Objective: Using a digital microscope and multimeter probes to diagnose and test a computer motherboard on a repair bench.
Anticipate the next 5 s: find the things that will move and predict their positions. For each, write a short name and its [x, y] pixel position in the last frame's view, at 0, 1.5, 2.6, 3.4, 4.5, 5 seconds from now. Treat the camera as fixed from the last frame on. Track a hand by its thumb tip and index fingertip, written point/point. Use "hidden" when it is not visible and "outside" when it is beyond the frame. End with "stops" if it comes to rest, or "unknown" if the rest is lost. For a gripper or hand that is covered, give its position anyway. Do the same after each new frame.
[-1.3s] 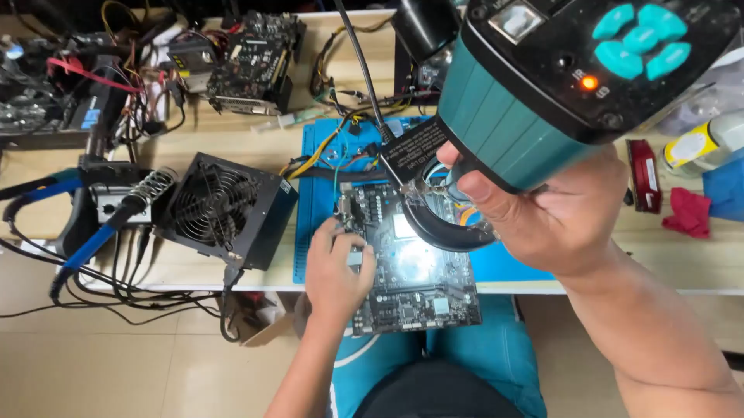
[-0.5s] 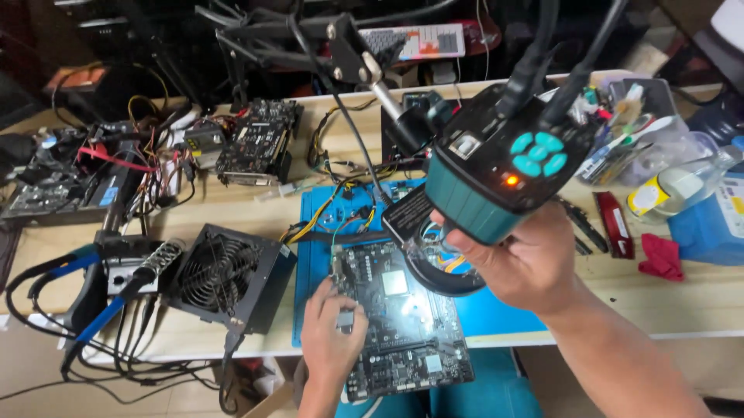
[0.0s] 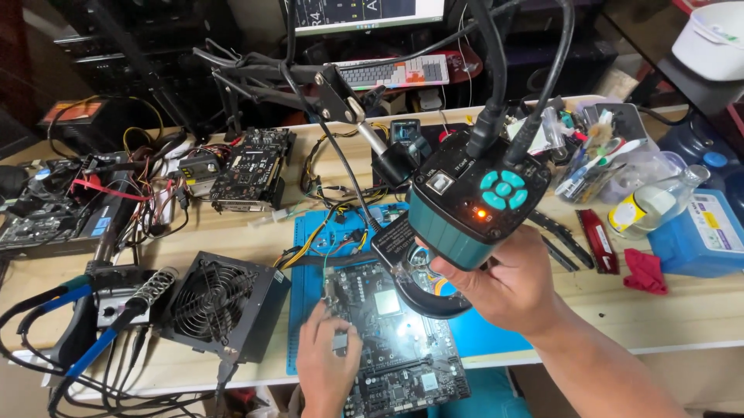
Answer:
left hand: [351, 333]/[350, 332] [346, 340]/[344, 339] [345, 341]/[344, 340] [344, 343]/[342, 345] [345, 347]/[341, 351] [351, 353]/[344, 358]
right hand: [437, 262]/[427, 243] [441, 260]/[440, 239] [449, 260]/[447, 251] [455, 261]/[450, 257] [449, 260]/[447, 246] [449, 259]/[444, 236]

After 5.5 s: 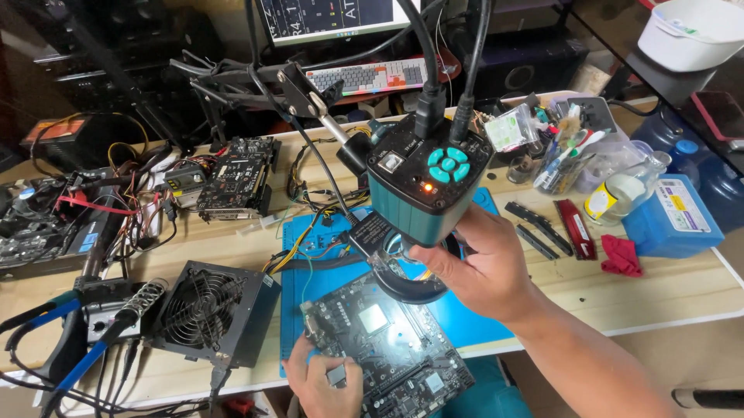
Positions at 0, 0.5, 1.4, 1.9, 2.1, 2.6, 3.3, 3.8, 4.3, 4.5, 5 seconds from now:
left hand: [349, 365]/[345, 372] [368, 368]/[357, 363] [374, 401]/[351, 376] [324, 385]/[316, 387] [326, 373]/[313, 360] [323, 367]/[316, 362] [329, 368]/[328, 347] outside [500, 375]/[498, 377] [328, 297]/[328, 303] [333, 197]/[338, 194]
right hand: [415, 248]/[410, 225] [463, 265]/[468, 201] [474, 386]/[455, 338] [477, 358]/[464, 326] [476, 355]/[465, 324] [476, 356]/[464, 326] [480, 302]/[473, 296] [496, 264]/[481, 267] [389, 238]/[384, 231] [370, 206]/[358, 195] [359, 193]/[366, 188]

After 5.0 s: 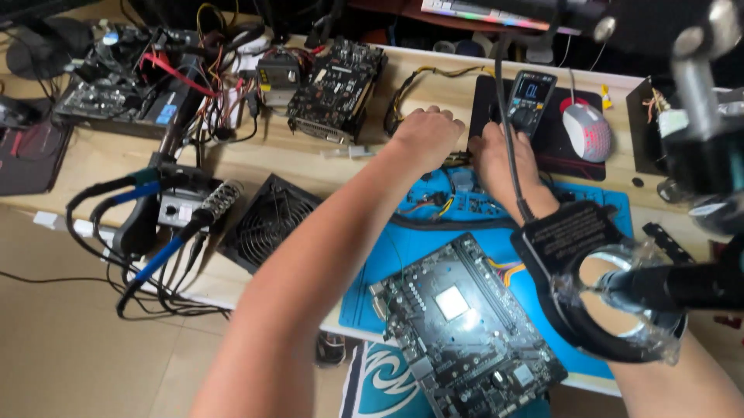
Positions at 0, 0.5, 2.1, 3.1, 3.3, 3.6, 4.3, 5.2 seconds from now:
red multimeter probe: hidden hidden [603, 289] [459, 374] outside outside outside outside
black multimeter probe: hidden hidden [602, 311] outside outside outside outside outside
left hand: [438, 144]/[445, 142] [460, 166]/[461, 154] [602, 296]/[600, 286] [484, 411]/[491, 407] outside/[493, 416] outside outside outside
right hand: [469, 148]/[478, 144] [506, 163]/[506, 160] [586, 296]/[595, 288] outside outside outside/[577, 415] outside outside

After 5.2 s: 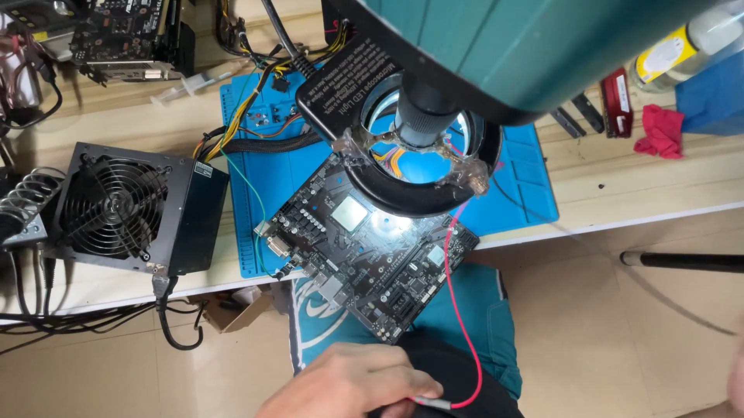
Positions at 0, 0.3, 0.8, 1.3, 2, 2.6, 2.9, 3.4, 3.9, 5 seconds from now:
red multimeter probe: [418, 399] [439, 410] [494, 380] [482, 389] [522, 386] [500, 310] [475, 302] [497, 307] [464, 255] [410, 209]
black multimeter probe: [586, 322] [583, 321] [543, 404] [448, 349] [41, 142] [151, 30] outside [122, 77] [321, 169] [328, 147]
left hand: [419, 395]/[436, 392] [441, 417]/[463, 398] [491, 393]/[485, 386] [468, 368]/[469, 351] [29, 141]/outside [182, 34]/[155, 20] outside/[94, 4] [65, 21]/[104, 57] [334, 165]/[344, 161] [352, 155]/[355, 157]
right hand: [697, 351]/[661, 314] [582, 326]/[574, 270] [527, 403]/[511, 383] [488, 372]/[475, 329] [525, 379]/[495, 319] [507, 314]/[492, 306] [479, 306]/[455, 288] [481, 307]/[469, 289] [445, 253]/[434, 230] [396, 209]/[390, 201]

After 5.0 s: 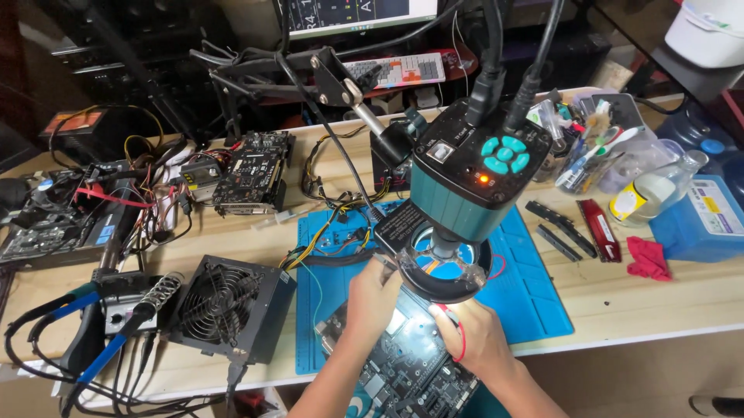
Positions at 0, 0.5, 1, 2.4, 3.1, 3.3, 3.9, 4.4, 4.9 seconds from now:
black motherboard with silver CPU: [407, 346] [415, 353] [420, 358] [423, 357] [416, 364] stops
red multimeter probe: [448, 313] [485, 367] [480, 382] [483, 377] [456, 330] [455, 326] [452, 309] stops
black multimeter probe: [384, 262] [388, 265] [387, 268] [389, 267] [399, 267] [398, 267] [403, 268] stops
left hand: [402, 269]/[403, 270] [403, 270]/[403, 271] [403, 276]/[404, 272] [408, 273]/[408, 272] [413, 276]/[409, 282] [413, 276]/[407, 270] [413, 277]/[399, 295] stops
right hand: [435, 314]/[431, 306] [467, 414]/[466, 366] [476, 401]/[460, 384] [477, 414]/[461, 383] [451, 333]/[447, 322] [446, 324]/[440, 313] [449, 311]/[444, 303] [450, 310]/[446, 303] [451, 311]/[447, 308]

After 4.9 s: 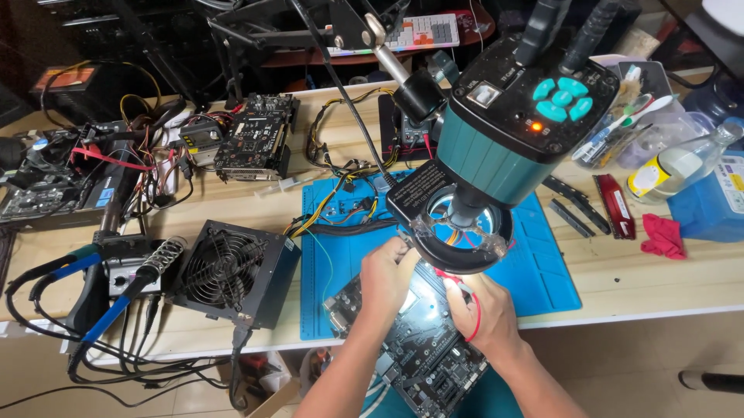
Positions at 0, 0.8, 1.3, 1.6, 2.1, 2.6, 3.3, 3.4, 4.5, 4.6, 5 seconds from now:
left hand: [416, 250]/[401, 268] [419, 245]/[416, 259] [417, 247]/[407, 265] [418, 247]/[410, 264] [419, 245]/[407, 265] [415, 247]/[422, 258] [413, 244]/[408, 266] [414, 246]/[416, 261] [413, 245]/[420, 258] [414, 245]/[424, 253] [415, 245]/[428, 243]
right hand: [452, 283]/[448, 280] [449, 283]/[452, 294] [445, 286]/[443, 279] [445, 285]/[443, 278] [445, 285]/[442, 276] [447, 284]/[445, 289] [447, 285]/[442, 285] [448, 285]/[441, 282] [447, 285]/[443, 288] stops

